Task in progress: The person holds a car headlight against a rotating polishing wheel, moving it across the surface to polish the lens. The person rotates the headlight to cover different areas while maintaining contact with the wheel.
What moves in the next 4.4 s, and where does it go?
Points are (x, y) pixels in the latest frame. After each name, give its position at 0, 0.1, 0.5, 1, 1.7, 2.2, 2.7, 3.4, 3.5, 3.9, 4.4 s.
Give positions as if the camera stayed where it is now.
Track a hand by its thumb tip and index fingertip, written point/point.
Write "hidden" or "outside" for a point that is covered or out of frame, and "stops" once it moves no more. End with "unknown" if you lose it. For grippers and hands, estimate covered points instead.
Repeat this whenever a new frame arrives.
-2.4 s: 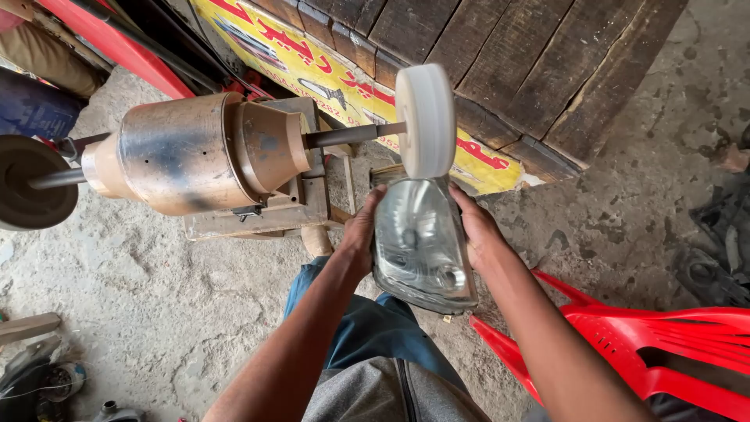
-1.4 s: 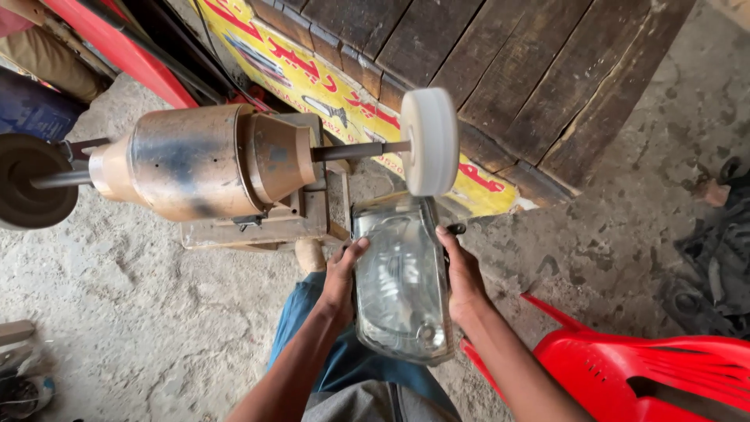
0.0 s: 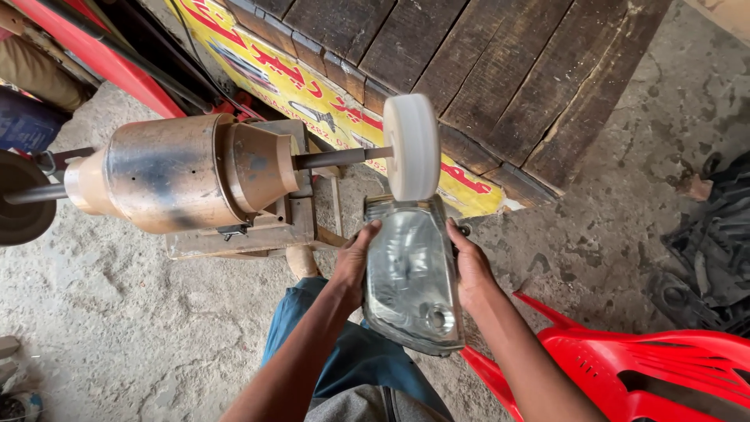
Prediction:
car headlight with clear lens and black brackets: (411, 273) (423, 273) (402, 266) (418, 262) (392, 247) (436, 256) (388, 244) (423, 246) (407, 243) (410, 243) (415, 244)
left hand: (388, 220)/(380, 228) (401, 218)/(392, 225) (370, 215)/(376, 232) (388, 202)/(395, 222) (354, 205)/(369, 220) (414, 206)/(411, 218) (353, 205)/(368, 220) (400, 202)/(398, 219) (379, 203)/(384, 220) (378, 203)/(387, 219) (386, 204)/(388, 221)
right hand: (445, 222)/(437, 236) (456, 221)/(446, 235) (424, 216)/(419, 236) (439, 229)/(438, 240) (414, 218)/(413, 228) (460, 231)/(455, 242) (421, 218)/(419, 226) (450, 231)/(447, 235) (442, 229)/(440, 233) stops

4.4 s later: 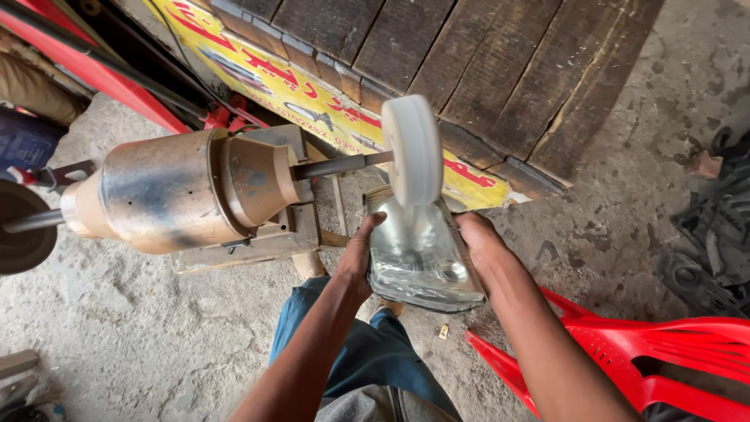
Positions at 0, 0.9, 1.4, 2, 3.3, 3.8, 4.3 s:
car headlight with clear lens and black brackets: (420, 251) (442, 254) (399, 253) (407, 287) (405, 281) (408, 249) (398, 248)
left hand: (388, 215)/(391, 228) (418, 214)/(418, 223) (363, 231)/(379, 236) (379, 273)/(391, 253) (409, 231)/(421, 232) (356, 216)/(349, 223) (357, 238)/(341, 227)
right hand: (446, 229)/(446, 234) (467, 243)/(465, 246) (427, 228)/(422, 219) (446, 258)/(440, 238) (432, 320)/(448, 316) (420, 293)/(442, 307) (452, 295)/(450, 301)

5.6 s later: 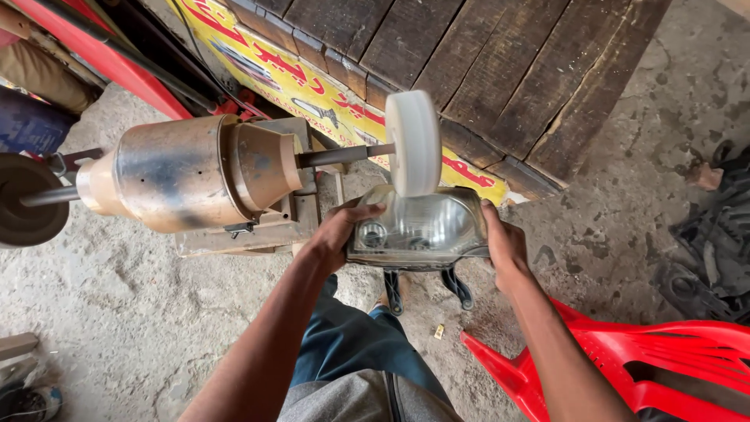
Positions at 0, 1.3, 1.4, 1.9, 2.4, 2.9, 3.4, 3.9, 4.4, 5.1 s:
car headlight with clear lens and black brackets: (418, 229) (421, 229) (404, 227) (402, 226) (413, 225) (396, 225) (412, 222) (396, 224) (427, 224) (440, 225)
left hand: (385, 212)/(373, 204) (385, 214)/(377, 203) (367, 218)/(356, 210) (364, 214)/(357, 209) (375, 210)/(367, 205) (357, 211)/(352, 207) (373, 203)/(367, 203) (346, 210)/(345, 214) (396, 213)/(385, 204) (405, 213)/(396, 204)
right hand: (479, 204)/(478, 239) (492, 209)/(492, 237) (474, 206)/(474, 229) (475, 213)/(471, 229) (487, 216)/(478, 233) (472, 212)/(463, 227) (485, 211)/(476, 227) (472, 208)/(462, 223) (505, 219)/(496, 234) (516, 222)/(509, 236)

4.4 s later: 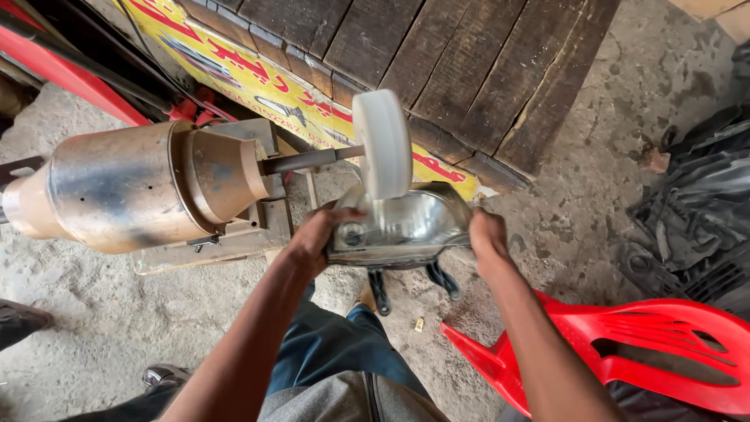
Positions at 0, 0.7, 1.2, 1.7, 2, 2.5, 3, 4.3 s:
car headlight with clear lens and black brackets: (400, 226) (413, 226) (370, 225) (409, 223) (407, 221) (368, 225) (386, 220) (357, 226)
left hand: (367, 219)/(355, 209) (376, 218)/(367, 208) (331, 220)/(324, 209) (364, 213)/(359, 205) (363, 211)/(363, 203) (323, 214)/(323, 214) (350, 207)/(339, 214) (312, 225)/(315, 222)
right hand: (476, 217)/(468, 231) (487, 219)/(481, 232) (446, 205)/(440, 219) (485, 208)/(478, 221) (481, 201)/(477, 214) (442, 198)/(439, 211) (466, 202)/(465, 212) (431, 200)/(427, 210)

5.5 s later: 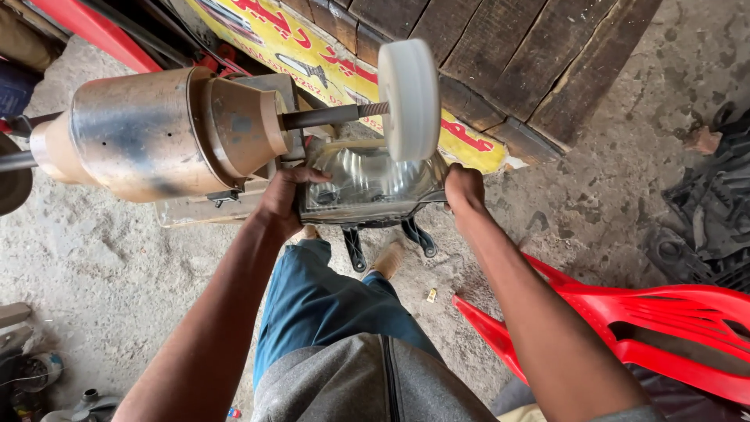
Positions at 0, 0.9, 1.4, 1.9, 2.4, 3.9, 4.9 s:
car headlight with clear lens and black brackets: (373, 184) (371, 187) (447, 191) (354, 202) (440, 194) (367, 195) (374, 196)
left hand: (322, 178)/(327, 166) (321, 179)/(325, 175) (403, 172)/(407, 169) (307, 209)/(300, 184) (398, 190)/(392, 163) (319, 195)/(323, 185) (329, 199)/(324, 180)
right hand: (455, 173)/(446, 186) (453, 173)/(446, 183) (533, 189)/(526, 201) (434, 175)/(427, 187) (525, 197)/(514, 208) (451, 166)/(444, 178) (456, 175)/(448, 188)

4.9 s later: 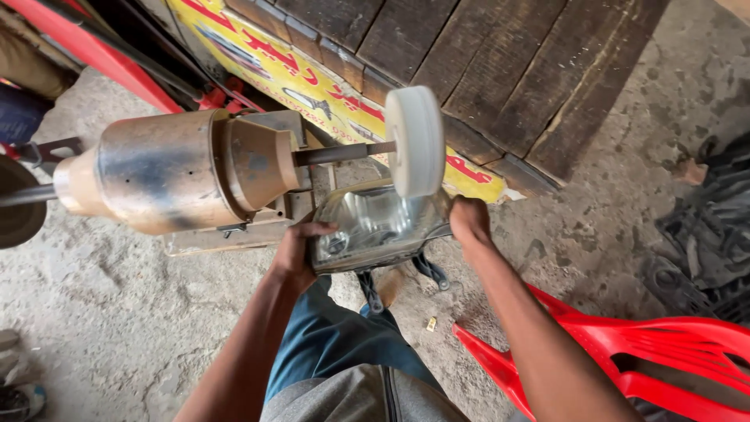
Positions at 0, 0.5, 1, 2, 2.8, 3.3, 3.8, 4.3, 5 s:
car headlight with clear lens and black brackets: (380, 227) (419, 218) (374, 225) (370, 221) (390, 225) (418, 223) (369, 226) (401, 221) (411, 225)
left hand: (337, 231)/(331, 211) (374, 213)/(369, 195) (325, 224)/(327, 212) (323, 219)/(326, 207) (347, 222)/(347, 207) (370, 220)/(363, 205) (326, 219)/(322, 203) (361, 213)/(362, 202) (366, 219)/(368, 216)
right hand: (458, 208)/(450, 220) (501, 210)/(491, 222) (453, 206)/(445, 217) (450, 208)/(441, 219) (471, 214)/(465, 225) (498, 221)/(489, 233) (462, 212)/(450, 224) (477, 216)/(468, 225) (493, 213)/(484, 223)

